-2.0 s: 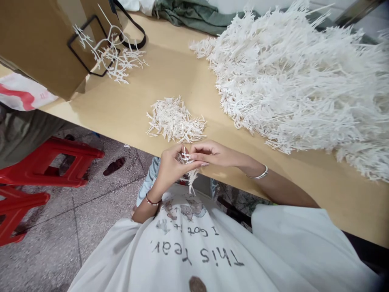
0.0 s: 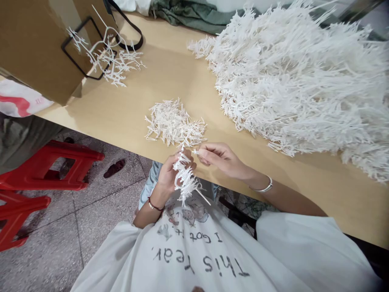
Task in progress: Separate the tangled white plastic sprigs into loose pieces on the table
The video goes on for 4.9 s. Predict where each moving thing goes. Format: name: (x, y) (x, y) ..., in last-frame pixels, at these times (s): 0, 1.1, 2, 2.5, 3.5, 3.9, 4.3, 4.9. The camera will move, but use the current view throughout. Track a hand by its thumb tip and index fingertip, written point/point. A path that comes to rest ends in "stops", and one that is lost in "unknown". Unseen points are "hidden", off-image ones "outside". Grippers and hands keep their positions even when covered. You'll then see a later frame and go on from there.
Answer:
white plastic branched sprig: (187, 178) (191, 170) (192, 170) (199, 181) (192, 170) (196, 173) (188, 181) (183, 167)
left hand: (182, 150)/(180, 163) (187, 156)/(186, 162) (195, 156)/(194, 156) (193, 159)/(188, 161) (199, 166)/(193, 166) (196, 158)/(195, 161) (187, 144)/(185, 162) (175, 146)/(174, 154)
right hand: (199, 152)/(208, 164) (191, 159)/(200, 164) (197, 149)/(201, 159) (201, 152)/(209, 165) (195, 150)/(207, 162) (194, 148)/(209, 155) (200, 150)/(213, 162) (200, 139)/(199, 146)

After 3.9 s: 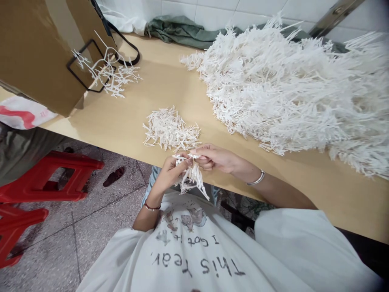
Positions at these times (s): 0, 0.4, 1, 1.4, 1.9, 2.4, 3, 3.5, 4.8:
white plastic branched sprig: (192, 175) (185, 183) (180, 169) (182, 169) (184, 170) (186, 168) (187, 170) stops
left hand: (192, 160)/(191, 164) (182, 148)/(182, 165) (172, 150)/(171, 158) (176, 149)/(177, 157) (181, 151)/(178, 155) (184, 150)/(180, 155) (183, 151)/(181, 157) (180, 149)/(181, 156) (182, 152)/(181, 148)
right hand: (190, 152)/(204, 158) (194, 153)/(207, 163) (194, 142)/(195, 149) (192, 141)/(198, 144) (198, 137)/(202, 137) (206, 140)/(200, 145) (207, 145)/(202, 152) (190, 166)/(190, 163) (187, 159)/(194, 163)

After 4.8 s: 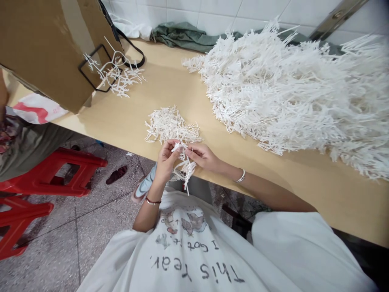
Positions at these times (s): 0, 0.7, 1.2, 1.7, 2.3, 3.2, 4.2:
white plastic branched sprig: (184, 165) (192, 174) (204, 176) (203, 171) (206, 163) (194, 166) (192, 169)
left hand: (181, 146)/(180, 143) (183, 149)/(180, 155) (188, 151)/(180, 156) (182, 142)/(177, 155) (177, 137)/(178, 148) (194, 154)/(189, 156) (188, 147)/(182, 158)
right hand: (185, 153)/(192, 158) (184, 158)/(183, 163) (190, 157)/(195, 164) (197, 148)/(206, 155) (209, 138)/(214, 144) (194, 141)/(198, 151) (192, 147)/(194, 153)

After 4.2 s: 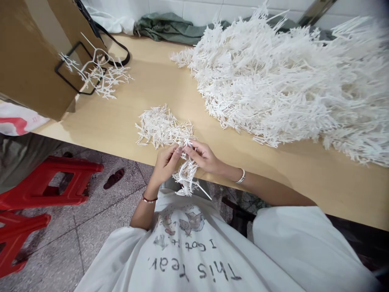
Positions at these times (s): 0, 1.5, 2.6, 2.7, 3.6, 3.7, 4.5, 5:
white plastic branched sprig: (187, 171) (187, 175) (189, 177) (192, 177) (183, 177) (182, 178) (187, 176) (192, 173)

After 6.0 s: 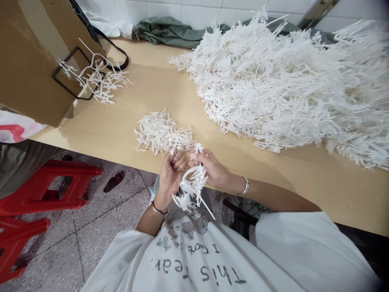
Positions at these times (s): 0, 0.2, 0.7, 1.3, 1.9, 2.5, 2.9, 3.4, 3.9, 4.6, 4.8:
white plastic branched sprig: (192, 183) (191, 178) (188, 168) (189, 170) (201, 177) (187, 197) (179, 182) (179, 178) (179, 177) (182, 179) (182, 180)
left hand: (178, 148)/(175, 163) (176, 149)/(175, 163) (177, 141)/(177, 144) (177, 138)/(179, 139) (199, 169)/(196, 181) (180, 184)/(179, 199) (172, 171)/(174, 172) (173, 167)/(175, 166) (174, 169)/(177, 173) (179, 166)/(180, 171) (177, 167)/(181, 170)
right hand: (188, 154)/(194, 159) (191, 151)/(197, 159) (196, 137)/(196, 149) (197, 136)/(197, 148) (191, 150)/(200, 163) (180, 173)/(185, 173) (171, 157)/(173, 155) (177, 174)/(175, 169) (179, 164)/(185, 168) (180, 163)/(180, 162) (182, 164)/(190, 171)

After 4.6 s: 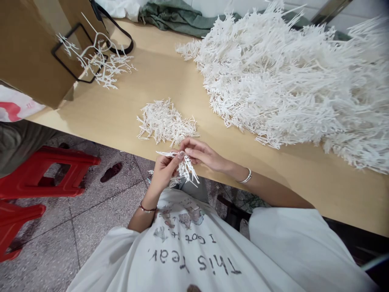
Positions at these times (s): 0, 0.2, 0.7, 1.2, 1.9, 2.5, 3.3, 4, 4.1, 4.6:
white plastic branched sprig: (184, 167) (184, 168) (184, 172) (183, 173) (176, 168) (180, 163) (183, 161) (184, 170) (184, 172) (178, 167)
left hand: (182, 154)/(183, 160) (181, 155)/(184, 159) (184, 161)/(183, 165) (185, 162)/(182, 166) (177, 151)/(174, 157) (178, 149)/(177, 156) (182, 150)/(181, 157) (187, 155)/(180, 165) (184, 153)/(179, 162) (179, 152)/(176, 162)
right hand: (184, 151)/(183, 150) (186, 151)/(193, 160) (187, 157)/(194, 168) (187, 154)/(197, 165) (195, 135)/(205, 150) (186, 140)/(190, 137) (188, 150)/(192, 160) (189, 150)/(193, 158) (191, 149)/(197, 157) (189, 142)/(189, 144)

